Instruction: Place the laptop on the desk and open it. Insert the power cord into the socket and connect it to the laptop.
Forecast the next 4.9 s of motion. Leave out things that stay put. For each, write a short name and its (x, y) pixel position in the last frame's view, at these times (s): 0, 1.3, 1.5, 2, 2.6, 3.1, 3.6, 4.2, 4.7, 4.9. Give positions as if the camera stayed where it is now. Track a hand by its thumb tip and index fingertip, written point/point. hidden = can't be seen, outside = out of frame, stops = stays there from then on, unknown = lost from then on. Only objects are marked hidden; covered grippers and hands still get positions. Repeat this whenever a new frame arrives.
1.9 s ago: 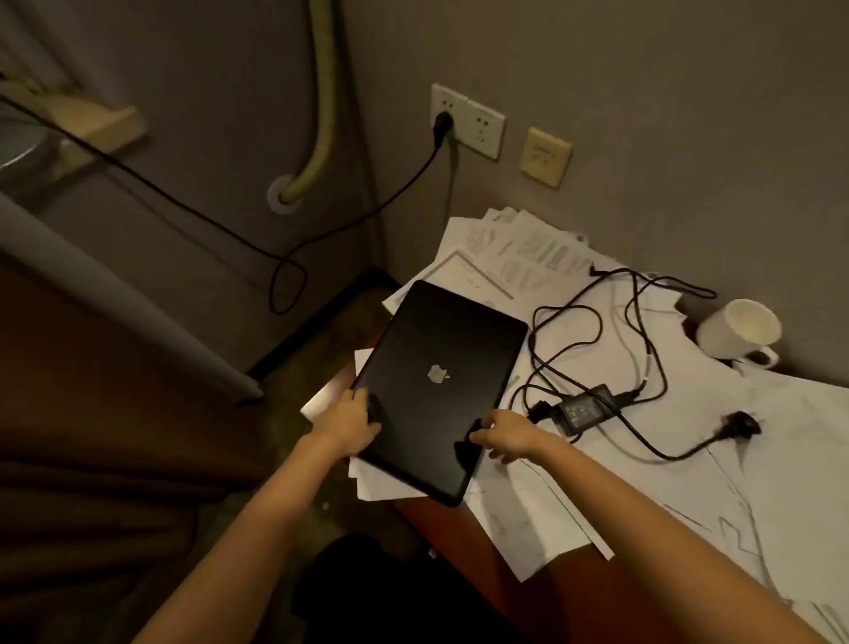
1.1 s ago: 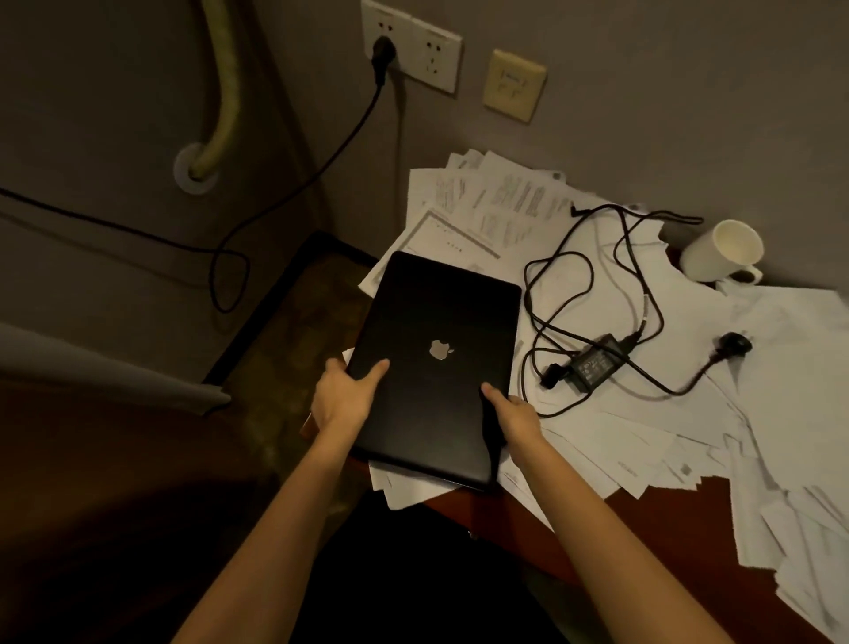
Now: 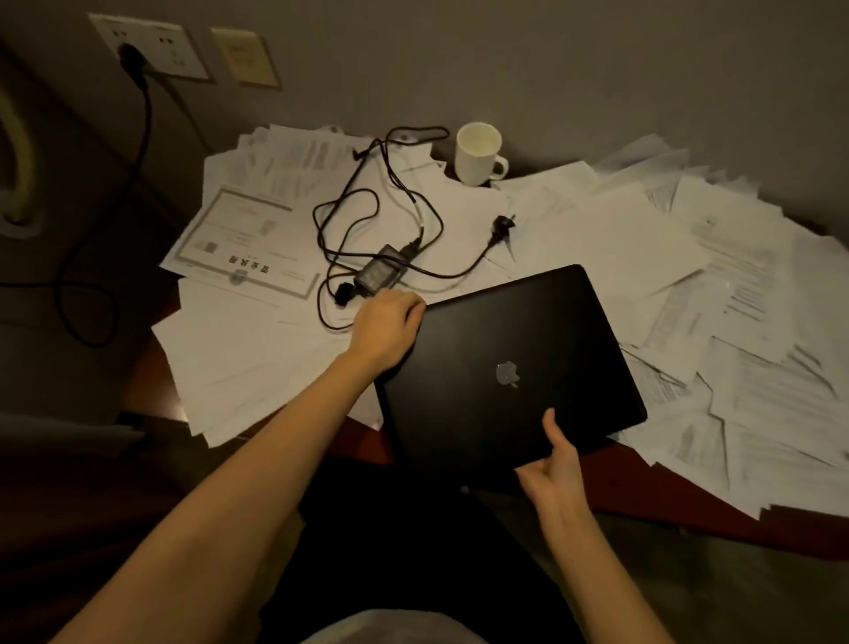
black laptop: (507, 376) (490, 401) (489, 400) (488, 401) (484, 404) (494, 393) (502, 353) (502, 353) (498, 338) (498, 338)
left hand: (421, 302)/(419, 305) (400, 380)/(391, 360) (395, 398)/(388, 378) (418, 448)/(389, 414) (404, 464)/(366, 418) (397, 454)/(377, 416) (403, 450)/(383, 378) (405, 452)/(386, 380) (395, 341)/(388, 318) (384, 275)/(381, 264)
right hand: (535, 404)/(518, 405) (490, 451)/(464, 498) (496, 472)/(509, 460) (480, 478)/(475, 414) (479, 467)/(468, 426) (502, 450)/(477, 402) (556, 255)/(544, 250) (543, 251)/(547, 235) (544, 219)/(529, 209) (527, 194)/(504, 200)

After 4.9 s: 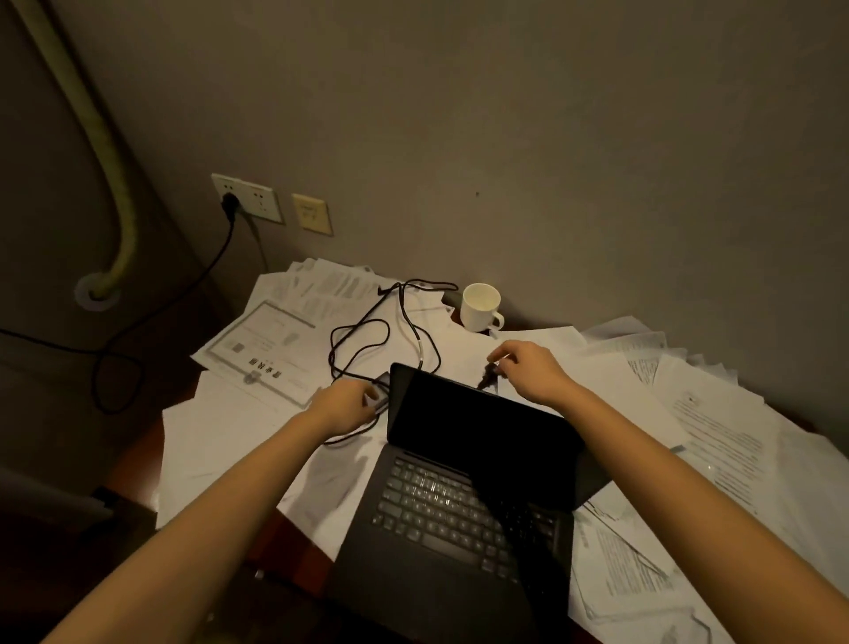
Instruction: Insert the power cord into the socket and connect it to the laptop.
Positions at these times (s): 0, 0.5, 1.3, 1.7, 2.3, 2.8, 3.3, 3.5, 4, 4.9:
black power cord with adapter: (379, 388) (385, 393) (381, 386) (373, 370) (327, 333) (320, 326) (309, 329) (309, 310) (310, 296) (307, 323)
left hand: (374, 405)/(374, 394) (393, 393)/(399, 382) (419, 373)/(422, 382) (381, 338)/(372, 377) (270, 254)/(285, 254) (246, 240)/(253, 229) (200, 191)/(215, 206) (203, 198)/(216, 213) (244, 207)/(256, 224) (245, 210)/(255, 224)
right hand: (505, 358)/(487, 359) (487, 373)/(481, 375) (463, 352)/(457, 358) (410, 302)/(406, 304) (248, 284)/(248, 277) (212, 315)/(205, 297) (255, 341)/(260, 336) (260, 312)/(260, 324) (243, 273)/(238, 281) (250, 288)/(248, 293)

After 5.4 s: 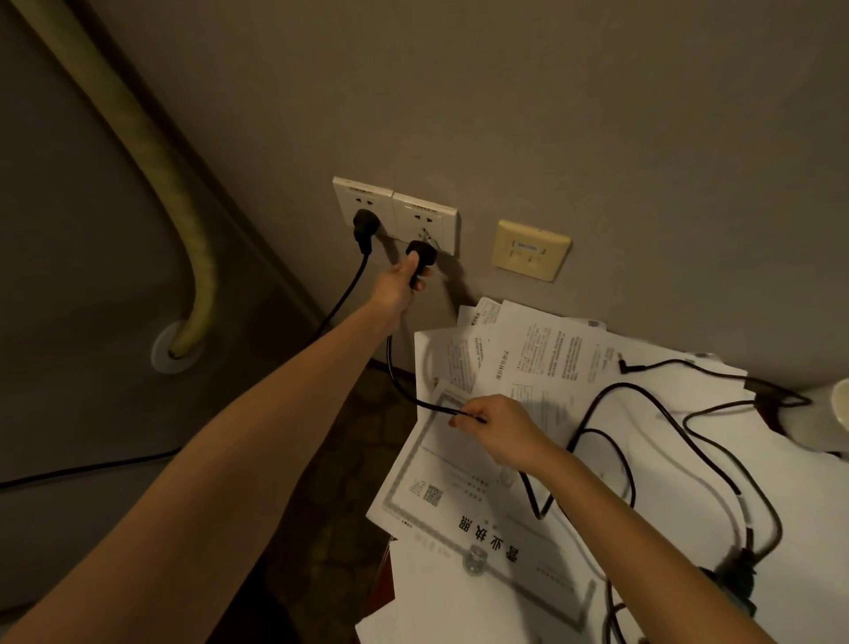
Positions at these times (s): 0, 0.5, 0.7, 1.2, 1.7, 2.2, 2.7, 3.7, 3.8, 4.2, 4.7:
black power cord with adapter: (550, 465) (538, 478) (539, 476) (538, 474) (538, 472) (546, 468) (550, 481) (704, 614) (703, 608) (745, 636) (718, 582)
left hand: (414, 256)/(431, 273) (413, 256)/(433, 274) (411, 257)/(431, 272) (421, 264)/(433, 274) (413, 255)/(427, 268) (416, 239)/(428, 254) (417, 236)/(427, 255) (610, 590)/(596, 569) (616, 587)/(590, 558) (638, 567)/(657, 571) (646, 492)/(661, 483)
right hand: (456, 414)/(447, 419) (386, 382)/(396, 377) (398, 379)/(406, 369) (404, 383)/(410, 375) (408, 376)/(410, 372) (420, 361)/(416, 362) (436, 379)/(430, 373) outside outside outside/(691, 619) (776, 462)/(789, 397)

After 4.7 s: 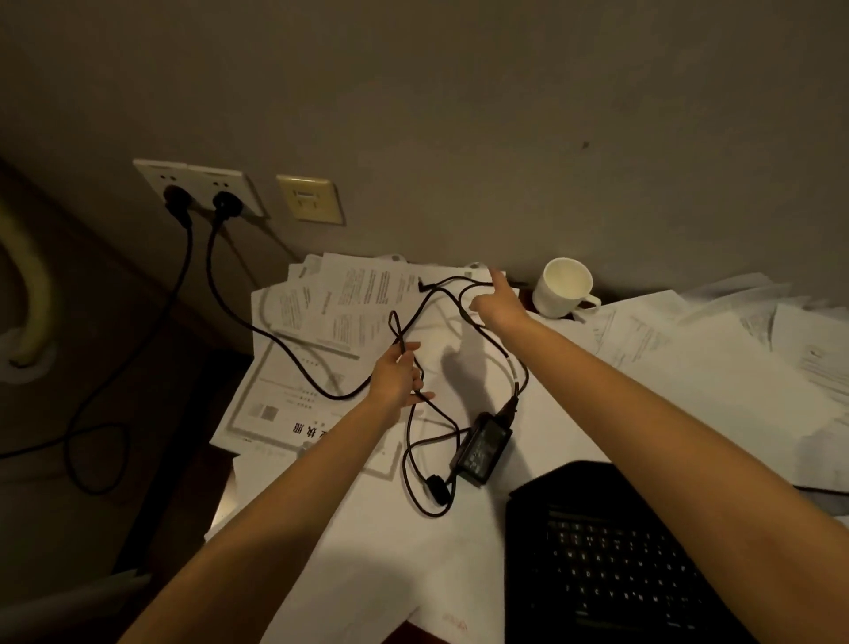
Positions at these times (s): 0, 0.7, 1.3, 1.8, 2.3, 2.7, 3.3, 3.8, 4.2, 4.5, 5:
black power cord with adapter: (464, 405) (484, 412) (579, 391) (665, 363) (695, 412) (731, 420) (674, 400) (753, 493) (742, 485) (718, 458) (695, 449)
left hand: (409, 355)/(423, 349) (476, 364)/(413, 357) (752, 310)/(768, 332) outside outside outside outside/(840, 568) outside outside outside/(741, 632) (765, 628)/(734, 636)
right hand: (480, 309)/(491, 268) (590, 294)/(583, 298) outside outside outside outside outside outside outside (794, 609)/(818, 621) (764, 588)/(764, 586)

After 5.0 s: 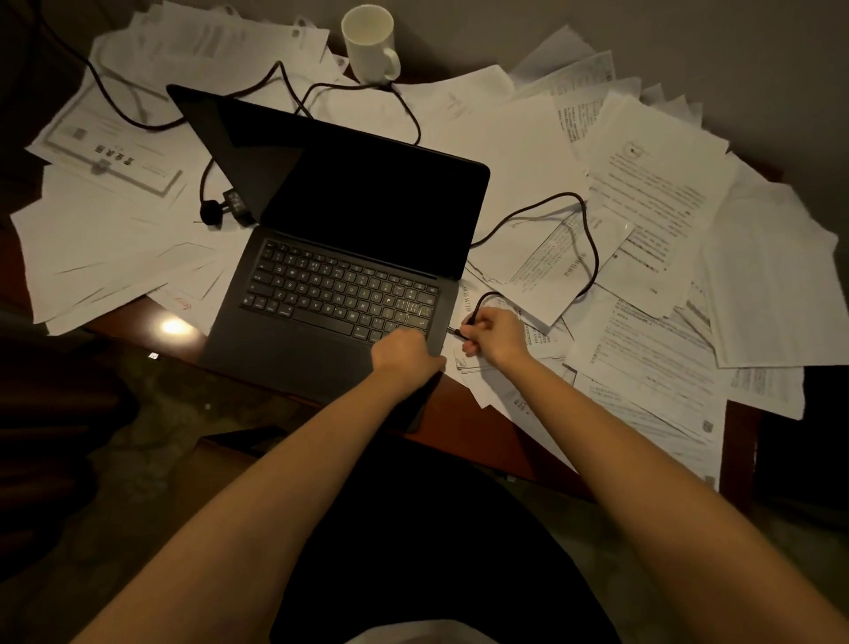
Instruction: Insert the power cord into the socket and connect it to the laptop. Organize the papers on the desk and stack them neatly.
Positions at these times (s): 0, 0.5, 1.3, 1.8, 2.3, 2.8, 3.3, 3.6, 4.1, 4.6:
black power cord with adapter: (486, 239) (479, 239) (485, 238) (229, 198) stops
certificate with ornate border: (117, 143) (117, 143) (117, 143) (117, 143) (117, 143) (117, 143) (117, 143) (122, 150) (38, 188) (77, 267)
left hand: (443, 354)/(417, 357) (445, 357)/(420, 359) (438, 368)/(421, 371) (399, 366)/(393, 373) (262, 312)/(265, 320) (127, 262)/(145, 263) (121, 251)/(128, 233) (110, 243)/(112, 217) (28, 236)/(56, 219) (25, 318)/outside
right hand: (466, 333)/(463, 329) (460, 328)/(465, 323) (467, 320)/(465, 324) (427, 330)/(424, 341) (289, 294)/(292, 301) (149, 234)/(167, 221) (134, 200)/(140, 173) (170, 223)/(165, 200) (90, 248)/(91, 248) (123, 259)/(121, 239)

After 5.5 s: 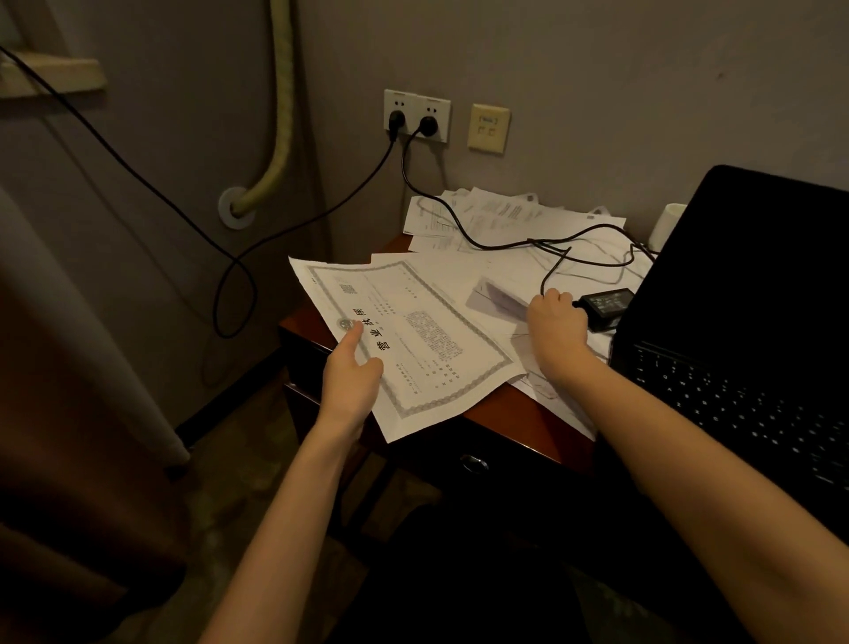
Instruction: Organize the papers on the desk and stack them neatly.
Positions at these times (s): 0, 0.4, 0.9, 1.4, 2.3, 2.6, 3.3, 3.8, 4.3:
certificate with ornate border: (409, 343) (425, 326) (423, 332) (404, 355) (433, 327) (443, 344) (441, 357) (456, 250) (520, 169)
plain white paper sheet: (511, 303) (517, 268) (420, 244) (399, 322) (440, 306) (450, 363) hidden hidden hidden
white sheet with printed text: hidden hidden hidden (546, 333) (560, 351) (522, 267) (458, 380) (485, 264) (522, 202)
left hand: (372, 361)/(355, 320) (389, 336)/(379, 296) (443, 321)/(437, 311) (387, 358)/(367, 316) (375, 320)/(385, 310) (379, 331)/(375, 324) (403, 325)/(412, 326) (420, 274)/(393, 221) (439, 209)/(436, 192)
right hand: (551, 320)/(545, 307) (559, 290)/(552, 282) (414, 261)/(414, 246) (480, 299)/(475, 303) (568, 335)/(567, 328) (568, 307)/(566, 296) (417, 335)/(415, 347) (515, 285)/(517, 278) (556, 237)/(567, 215)

